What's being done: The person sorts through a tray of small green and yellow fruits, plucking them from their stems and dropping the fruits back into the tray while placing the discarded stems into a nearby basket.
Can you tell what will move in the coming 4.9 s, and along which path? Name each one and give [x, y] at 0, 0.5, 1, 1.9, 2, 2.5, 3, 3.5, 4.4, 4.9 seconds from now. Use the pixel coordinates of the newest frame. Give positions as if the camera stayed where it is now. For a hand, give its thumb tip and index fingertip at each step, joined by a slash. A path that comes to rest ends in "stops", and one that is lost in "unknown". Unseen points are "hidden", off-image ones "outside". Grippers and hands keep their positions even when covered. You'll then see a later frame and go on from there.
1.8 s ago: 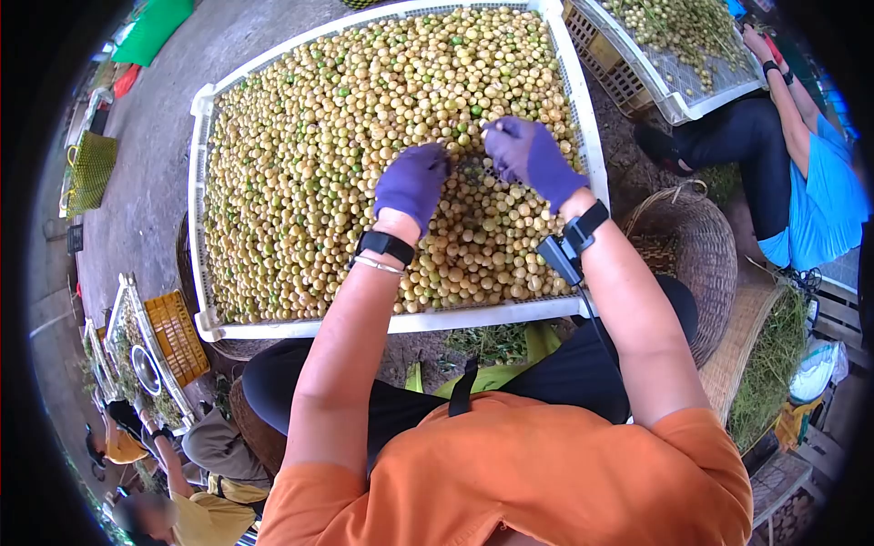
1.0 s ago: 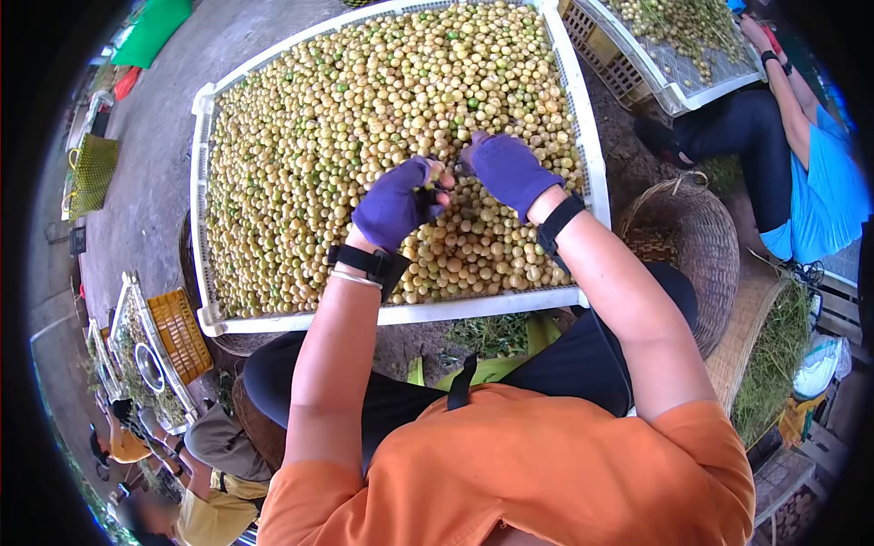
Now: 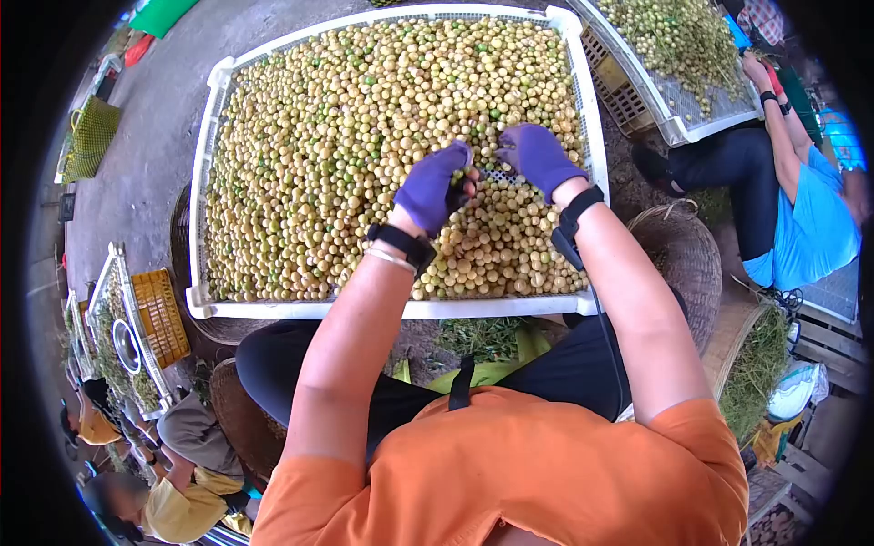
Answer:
left hand: [466, 153]/[475, 158] [480, 171]/[476, 167] [423, 153]/[429, 161] [450, 241]/[436, 241] [443, 247]/[431, 248] [448, 190]/[446, 194] [449, 209]/[444, 212] [425, 190]/[426, 190] [422, 175]/[421, 177] [436, 187]/[430, 190]
right hand: [501, 148]/[507, 144] [520, 123]/[516, 130] [492, 162]/[490, 162] [498, 152]/[502, 148] [487, 157]/[490, 152] [473, 172]/[474, 170] [482, 127]/[470, 134] [490, 155]/[492, 153] [500, 128]/[485, 132] [461, 158]/[458, 156]

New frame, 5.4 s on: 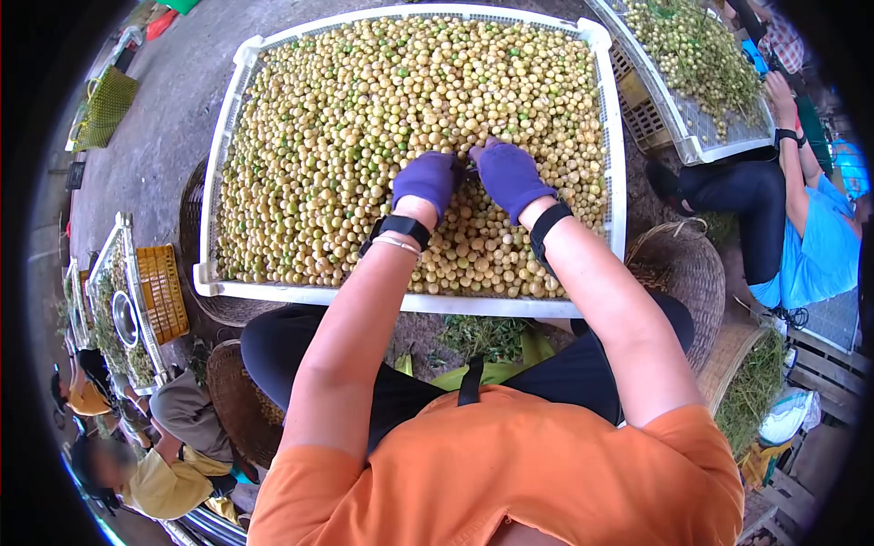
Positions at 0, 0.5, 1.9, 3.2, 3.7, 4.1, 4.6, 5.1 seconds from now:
left hand: [452, 165]/[448, 168] [430, 135]/[440, 138] [448, 154]/[448, 151] [411, 187]/[407, 194] [414, 202]/[404, 193] [427, 230]/[415, 229] [418, 274]/[416, 260] [398, 275]/[398, 266]
right hand: [483, 159]/[479, 159] [532, 131]/[507, 138] [747, 220]/[755, 186] [468, 184]/[472, 181] [456, 187]/[464, 185] [433, 184]/[450, 174] unknown

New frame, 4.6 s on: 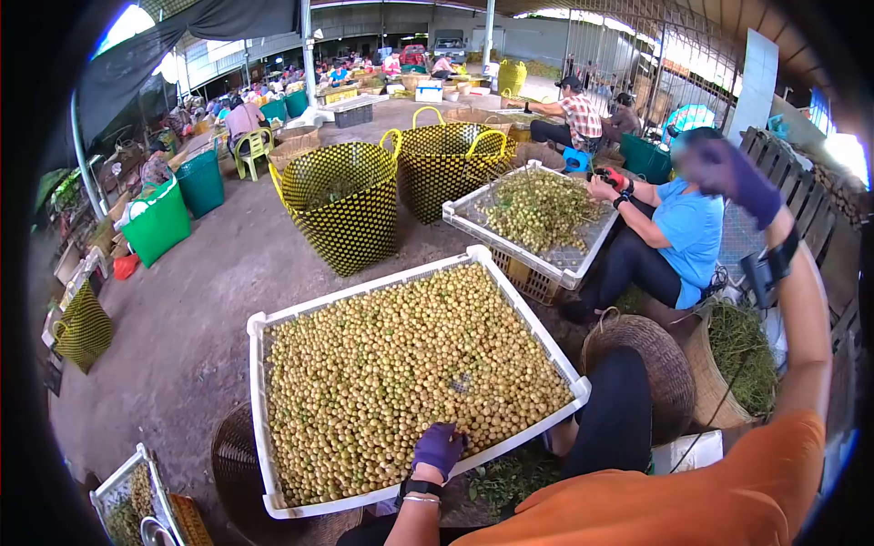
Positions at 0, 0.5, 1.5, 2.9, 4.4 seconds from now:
white mesh tray of small fruits: [399, 381] [399, 381] [399, 381] [399, 381] [431, 384]
left hand: [462, 435]/[455, 431] [451, 440]/[447, 437] [453, 438]/[445, 436] [483, 427]/[488, 426] [474, 468]/[472, 465]
right hand: [688, 168]/[692, 173] [800, 298]/[807, 302] [479, 361]/[481, 369] [493, 392]/[493, 382] [619, 348]/[606, 329]

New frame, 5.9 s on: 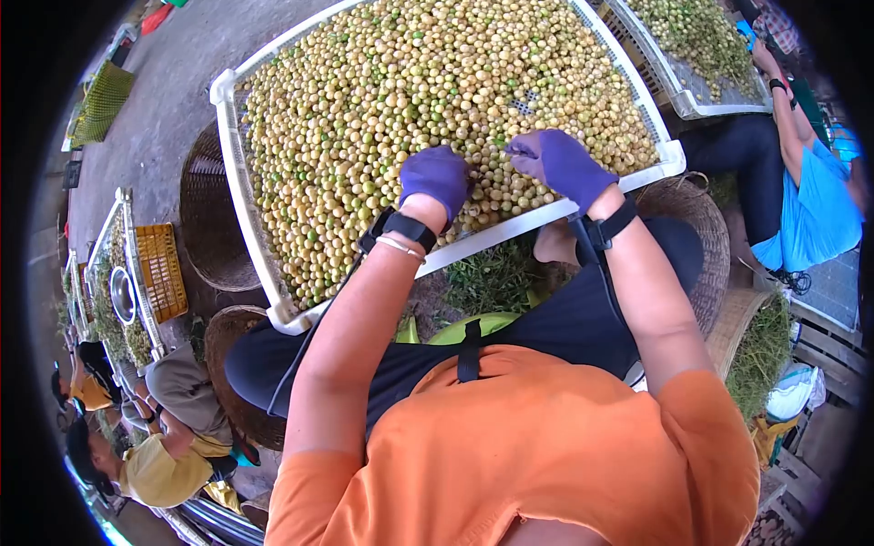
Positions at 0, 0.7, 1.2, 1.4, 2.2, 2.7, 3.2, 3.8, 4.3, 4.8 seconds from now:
left hand: [461, 176]/[450, 174] [396, 196]/[403, 195] [479, 276]/[475, 274] [448, 256]/[459, 264] [456, 283]/[467, 290] [466, 280]/[476, 286] [452, 207]/[448, 185] [461, 160]/[451, 138] [457, 141]/[454, 141] [466, 156]/[461, 159]
right hand: [512, 162]/[514, 154] [514, 151]/[518, 148] [487, 134]/[496, 132] [512, 171]/[508, 180] [500, 261]/[496, 259] [496, 281]/[496, 260] [472, 177]/[468, 163] [484, 122]/[478, 118] [495, 137]/[500, 138] [490, 125]/[491, 122]

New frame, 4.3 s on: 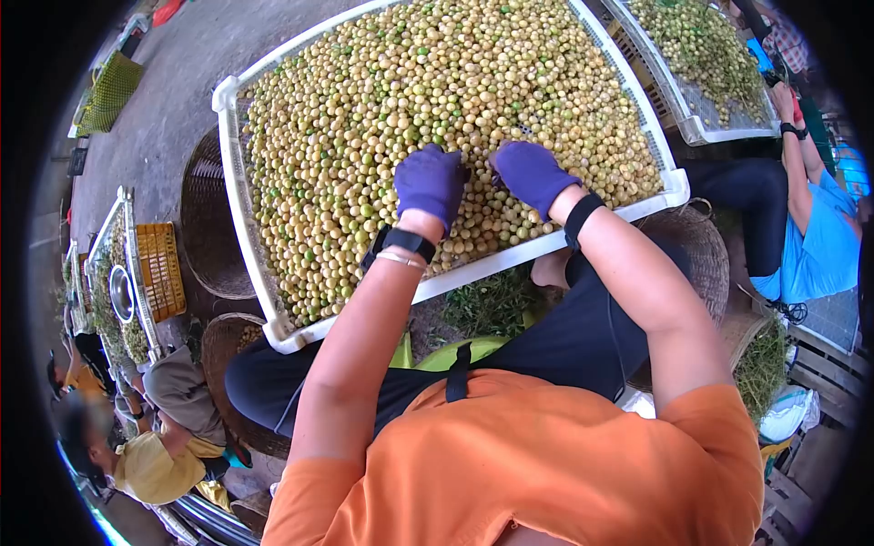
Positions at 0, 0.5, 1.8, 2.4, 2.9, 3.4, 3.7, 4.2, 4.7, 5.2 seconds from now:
left hand: [457, 167]/[455, 166] [466, 182]/[461, 184] [429, 156]/[425, 152] [432, 152]/[421, 155] [423, 123]/[419, 124] [444, 159]/[438, 161] [439, 127]/[434, 126] [412, 109]/[416, 113] [461, 130]/[455, 133] [442, 109]/[444, 118]
right hand: [497, 164]/[502, 164] [492, 151]/[493, 147] [457, 135]/[465, 136] [444, 135]/[441, 124] [449, 145]/[449, 144] [453, 115]/[454, 115] [471, 125]/[474, 122] [520, 77]/[527, 75] [489, 117]/[488, 120] [497, 85]/[493, 93]

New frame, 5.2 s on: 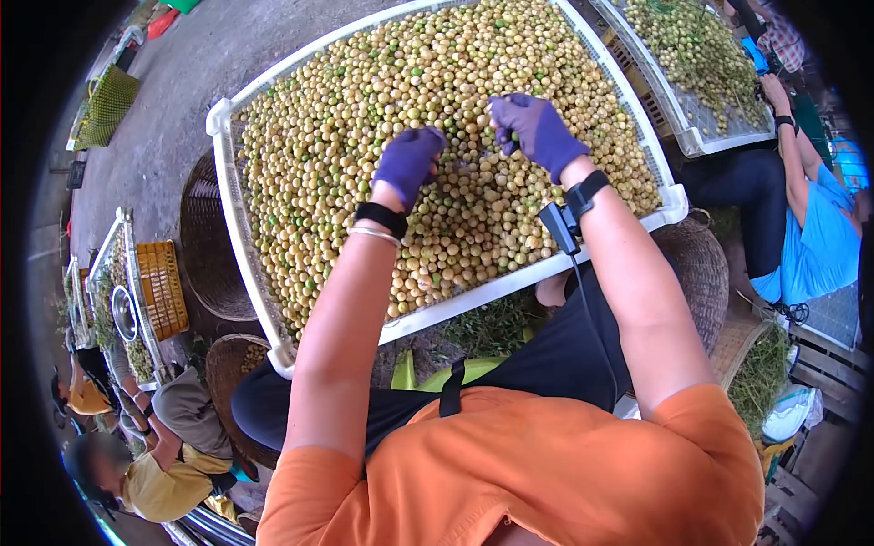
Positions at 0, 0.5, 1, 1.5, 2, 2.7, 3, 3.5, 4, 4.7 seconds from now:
left hand: [437, 135]/[440, 144] [476, 156]/[465, 159] [474, 165]/[467, 163] [462, 169]/[458, 169] [486, 141]/[479, 136] [485, 145]/[479, 147] [484, 154]/[472, 156] [447, 122]/[456, 131] [476, 142]/[473, 142] [472, 152]/[470, 145]
right hand: [493, 110]/[489, 118] [499, 139]/[498, 138] [480, 139]/[489, 141] [506, 121]/[515, 114] [522, 108]/[517, 115] [513, 132]/[511, 133] [503, 136]/[506, 131] [498, 132]/[495, 127] [499, 141]/[499, 142] [561, 100]/[546, 101]

